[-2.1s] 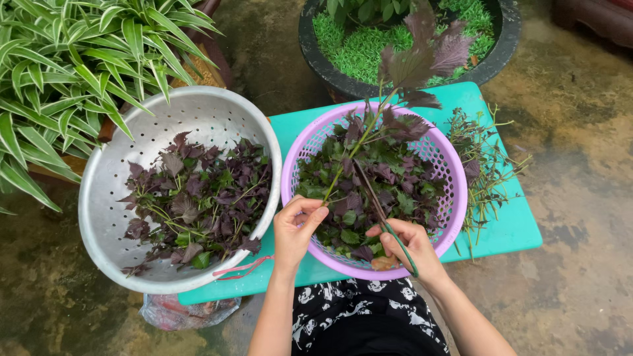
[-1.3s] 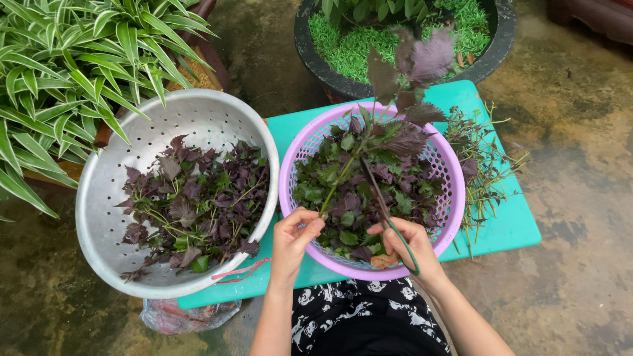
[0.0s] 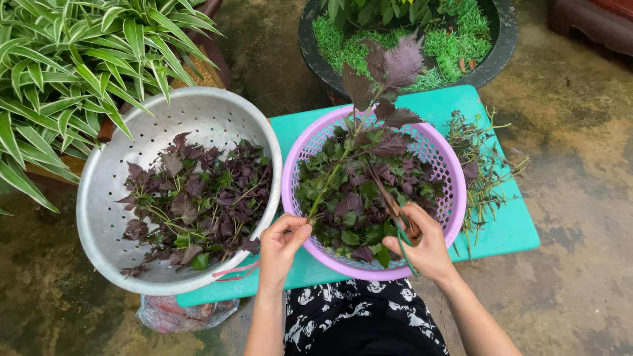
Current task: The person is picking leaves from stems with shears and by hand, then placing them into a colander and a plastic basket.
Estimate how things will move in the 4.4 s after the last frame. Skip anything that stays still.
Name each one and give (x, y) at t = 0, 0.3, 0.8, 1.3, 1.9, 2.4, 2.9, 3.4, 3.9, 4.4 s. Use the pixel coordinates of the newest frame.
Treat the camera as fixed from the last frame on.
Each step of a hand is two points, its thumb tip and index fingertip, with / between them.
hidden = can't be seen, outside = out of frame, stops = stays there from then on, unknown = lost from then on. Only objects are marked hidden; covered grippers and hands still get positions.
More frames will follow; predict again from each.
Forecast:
green-handled shears: (395, 214) (393, 206) (404, 193) (405, 192) (385, 215) (385, 214) (385, 222) (380, 225) (387, 215) (376, 223)
long perilla stem: (343, 158) (357, 172) (354, 160) (382, 185) (327, 185) (340, 193) (326, 186) (334, 194) (336, 198) (329, 201)
left hand: (309, 227)/(309, 223) (314, 233)/(312, 230) (314, 232)/(313, 227) (348, 266)/(340, 249) (330, 201)/(328, 188) (339, 205)/(337, 196) (325, 198)/(327, 187) (331, 208)/(336, 199) (334, 211)/(336, 203) (323, 211)/(329, 205)
right hand: (383, 241)/(394, 216) (382, 230)/(399, 209) (383, 218)/(380, 205) (369, 219)/(373, 210) (376, 255)/(376, 227) (378, 250)/(393, 222) (386, 254)/(376, 238) (376, 244)/(371, 238) (385, 242)/(378, 225) (393, 254)/(368, 245)

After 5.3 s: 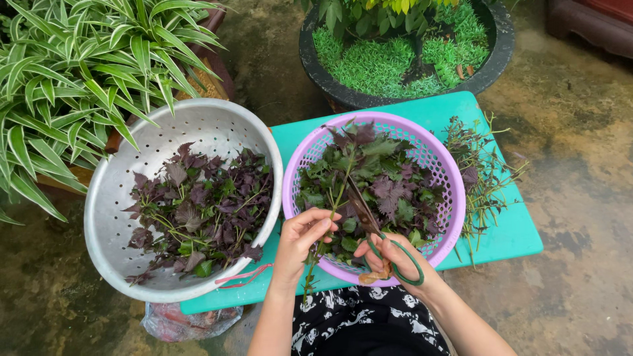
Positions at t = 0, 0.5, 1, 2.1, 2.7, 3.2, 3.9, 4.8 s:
green-handled shears: (372, 226) (390, 227) (392, 222) (395, 215) (381, 219) (376, 221) (334, 257) (359, 255)
long perilla stem: (333, 211) (320, 228) (311, 233) (271, 265) (269, 269) stops
small perilla sprig: hidden hidden hidden hidden hidden (188, 234) (281, 165) (327, 180)
left hand: (327, 223)/(335, 215) (311, 237)/(317, 233) (304, 240)/(310, 237) (263, 298)/(262, 288) (289, 253)/(288, 240) (177, 242)/(174, 235) (270, 198)/(270, 190) (303, 200)/(299, 195)
right hand: (385, 239)/(361, 257) (392, 263)/(382, 232) (398, 251)/(391, 236) (397, 230)/(392, 231) (385, 242)/(377, 241) (380, 246)/(373, 246) (339, 293)/(330, 262) (375, 287)/(347, 267)

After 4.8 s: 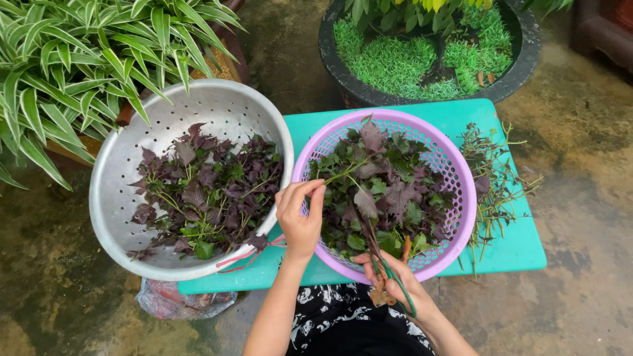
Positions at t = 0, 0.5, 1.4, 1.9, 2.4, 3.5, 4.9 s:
green-handled shears: (374, 249) (375, 239) (408, 217) (398, 217) (391, 221) (374, 237) (375, 245)
small perilla sprig: (350, 171) (344, 189) (262, 241) hidden hidden hidden hidden
leafy perilla sprig: hidden hidden hidden hidden (246, 184) (342, 173) (359, 168)
left hand: (324, 188)/(320, 183) (319, 196)/(319, 192) (262, 252)/(257, 249) (266, 254)/(262, 242) (247, 187)/(246, 185) (334, 203)/(330, 199) (355, 195)/(351, 192)
right hand: (390, 283)/(359, 261) (384, 272)/(361, 246) (407, 233)/(392, 236) (395, 237)/(386, 241) (386, 240)/(385, 249) (372, 257)/(363, 249) (377, 273)/(368, 264)

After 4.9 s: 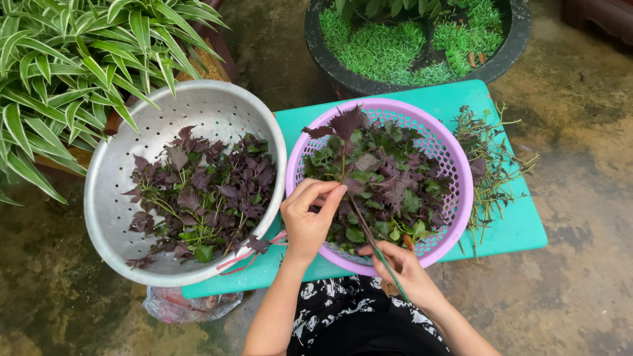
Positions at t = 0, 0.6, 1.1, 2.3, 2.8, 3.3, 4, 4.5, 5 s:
green-handled shears: (369, 236) (396, 221) (390, 220) (393, 225) (390, 219) (390, 220) (428, 219) (428, 200) (460, 205)
leafy perilla sprig: (344, 161) (352, 186) (346, 206) (287, 214) hidden hidden hidden hidden hidden
bunch of perilla sprigs: hidden hidden hidden hidden hidden (220, 209) (380, 156) (406, 178) (432, 188)
left hand: (342, 189)/(338, 186) (338, 196)/(335, 192) (339, 216)/(340, 216) (296, 218)/(293, 210) (215, 216)/(214, 214) (223, 223)/(223, 218) (372, 207)/(373, 198) (392, 220)/(392, 207) (401, 225)/(400, 207)
right hand: (372, 264)/(363, 255) (397, 268)/(386, 227) (384, 252)/(379, 226) (388, 247)/(382, 243) (385, 243)/(378, 239) (384, 246)/(379, 242) (421, 249)/(414, 230) (405, 220)/(412, 223) (426, 223)/(429, 220)

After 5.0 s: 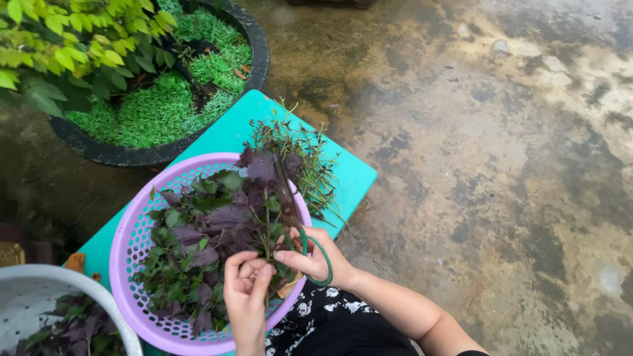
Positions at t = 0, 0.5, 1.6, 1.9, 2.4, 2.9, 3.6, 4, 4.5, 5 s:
green-handled shears: (293, 218) (275, 231) (261, 285) (259, 280) (261, 271) (254, 284) (263, 287) (263, 284) (264, 262) (252, 287)
bunch of perilla sprigs: (265, 220) (190, 252) (152, 280) (157, 277) (171, 280) (160, 277) (142, 288) (153, 284) (167, 281) (158, 286)
left hand: (267, 268)/(256, 253) (222, 289)/(214, 281) (186, 307)/(180, 304) (189, 309)/(179, 307) (174, 325)/(164, 326) (173, 314)/(154, 318) (167, 321)/(162, 324) (162, 323)/(159, 324) (173, 326)/(170, 322) (170, 324)/(151, 324)
right hand: (278, 256)/(281, 249) (267, 266)/(264, 260) (273, 305)/(267, 297) (275, 314)/(267, 280) (265, 290)/(268, 277) (269, 319)/(261, 286) (275, 314)/(269, 284) (277, 319)/(263, 289) (274, 284)/(270, 274) (261, 317)/(253, 295)

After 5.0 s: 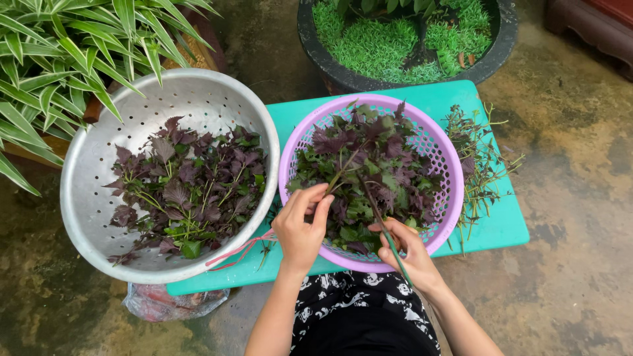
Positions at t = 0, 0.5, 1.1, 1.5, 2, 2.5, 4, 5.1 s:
green-handled shears: (382, 225) (382, 224) (378, 222) (383, 217) (387, 216) (387, 214) (387, 214) (389, 207)
bunch of perilla sprigs: (346, 165) (347, 164) (350, 171) (344, 168) (343, 179) (343, 177) (345, 187) (334, 185)
left hand: (329, 196)/(322, 186) (324, 201)/(320, 189) (325, 212)/(330, 201) (319, 208)/(321, 196) (322, 212)/(323, 200) (322, 211)/(324, 200) (315, 214)/(325, 211) (314, 225)/(311, 214)
right hand: (375, 251)/(372, 231) (386, 250)/(372, 236) (400, 242)/(363, 241) (387, 250)/(375, 236) (385, 234)/(377, 227) (382, 238)/(378, 223) (385, 230)/(372, 232) (371, 235)/(397, 207)

